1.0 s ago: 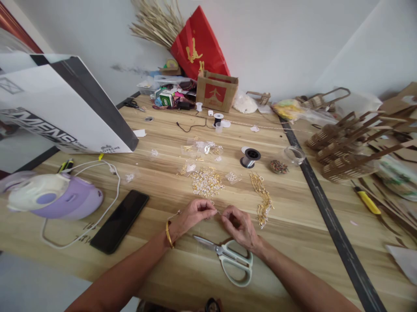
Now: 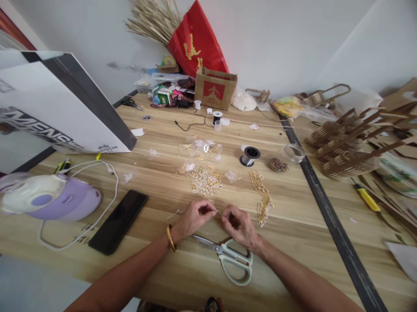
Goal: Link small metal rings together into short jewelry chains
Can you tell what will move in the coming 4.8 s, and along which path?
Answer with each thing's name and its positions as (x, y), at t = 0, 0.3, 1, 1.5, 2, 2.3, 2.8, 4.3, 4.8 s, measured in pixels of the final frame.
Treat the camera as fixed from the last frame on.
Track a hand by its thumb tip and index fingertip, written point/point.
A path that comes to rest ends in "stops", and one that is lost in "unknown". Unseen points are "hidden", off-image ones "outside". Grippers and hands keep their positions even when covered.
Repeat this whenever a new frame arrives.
left hand: (216, 212)/(216, 215) (216, 213)/(216, 215) (218, 213)/(217, 215) (219, 216)/(218, 217) (218, 215)/(218, 217) (218, 214)/(218, 217) (216, 210)/(215, 216) (219, 220)/(217, 221) (213, 228)/(213, 232)
right hand: (223, 219)/(224, 221) (223, 219)/(224, 222) (221, 220)/(222, 224) (221, 219)/(222, 222) (220, 217)/(220, 217) (220, 217)/(220, 217) (219, 218)/(218, 215) (219, 217)/(217, 216) (221, 219)/(220, 221)

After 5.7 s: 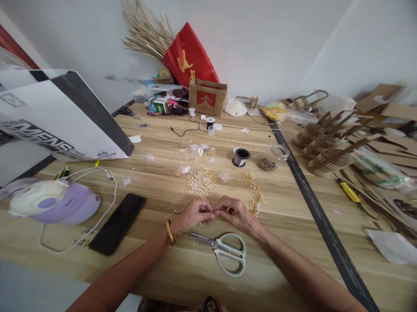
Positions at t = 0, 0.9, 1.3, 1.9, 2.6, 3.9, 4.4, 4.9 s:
left hand: (219, 217)/(213, 217) (211, 213)/(206, 213) (209, 213)/(207, 213) (211, 212)/(207, 213) (214, 212)/(209, 212) stops
right hand: (216, 211)/(215, 212) (228, 208)/(225, 209) (223, 209)/(222, 211) (224, 210)/(226, 213) (225, 216)/(228, 221) (221, 210)/(221, 214) (226, 208)/(225, 212) (218, 212)/(216, 215)

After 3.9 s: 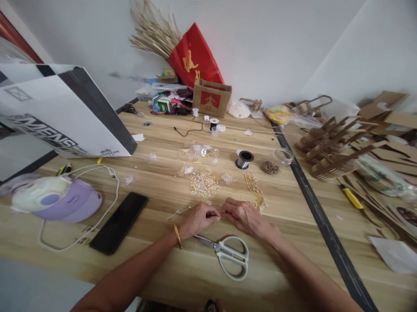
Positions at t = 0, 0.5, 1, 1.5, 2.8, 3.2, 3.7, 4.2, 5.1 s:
small beaded jewelry chain: (220, 214) (221, 214) (217, 213) (217, 213) (217, 215) (216, 215) (214, 215) (211, 214) (209, 214)
left hand: (219, 219)/(221, 220) (219, 218)/(219, 221) (218, 217)/(216, 221) (218, 215)/(216, 219) (217, 217)/(216, 219) (212, 224)/(213, 219) (206, 220)/(206, 224) (203, 221)/(205, 225) (201, 220)/(204, 221)
right hand: (224, 212)/(224, 217) (230, 210)/(229, 214) (222, 214)/(220, 217) (221, 217)/(220, 217) (222, 216)/(219, 218) (225, 216)/(224, 220) (224, 218)/(225, 224) (219, 219)/(217, 223) (218, 219)/(219, 224)

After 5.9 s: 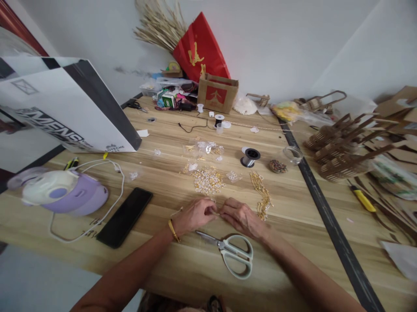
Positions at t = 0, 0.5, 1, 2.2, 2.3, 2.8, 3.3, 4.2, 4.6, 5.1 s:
left hand: (215, 216)/(216, 215) (216, 214)/(217, 216) (214, 212)/(216, 214) (216, 211)/(216, 214) (216, 211)/(216, 213) (214, 217)/(216, 216) (209, 212)/(208, 216) (203, 211)/(205, 212) (199, 213)/(201, 217) (200, 216)/(203, 219)
right hand: (221, 216)/(219, 218) (222, 215)/(220, 217) (225, 215)/(223, 218) (224, 216)/(225, 221) (224, 215)/(225, 220) (229, 213)/(229, 218) (228, 215)/(228, 220) (222, 217)/(223, 223) stops

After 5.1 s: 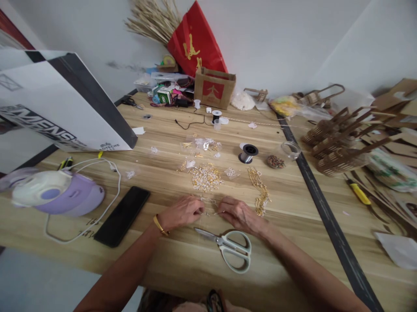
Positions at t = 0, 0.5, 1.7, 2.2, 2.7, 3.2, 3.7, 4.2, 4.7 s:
left hand: (198, 213)/(201, 216) (214, 213)/(213, 216) stops

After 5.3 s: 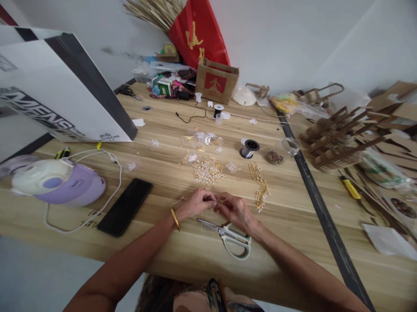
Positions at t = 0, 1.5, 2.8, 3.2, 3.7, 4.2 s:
right hand: (218, 205)/(213, 201) (222, 203)/(219, 206) (224, 202)/(222, 205) (225, 200)/(224, 203) (223, 203)/(222, 205) (221, 202)/(219, 203)

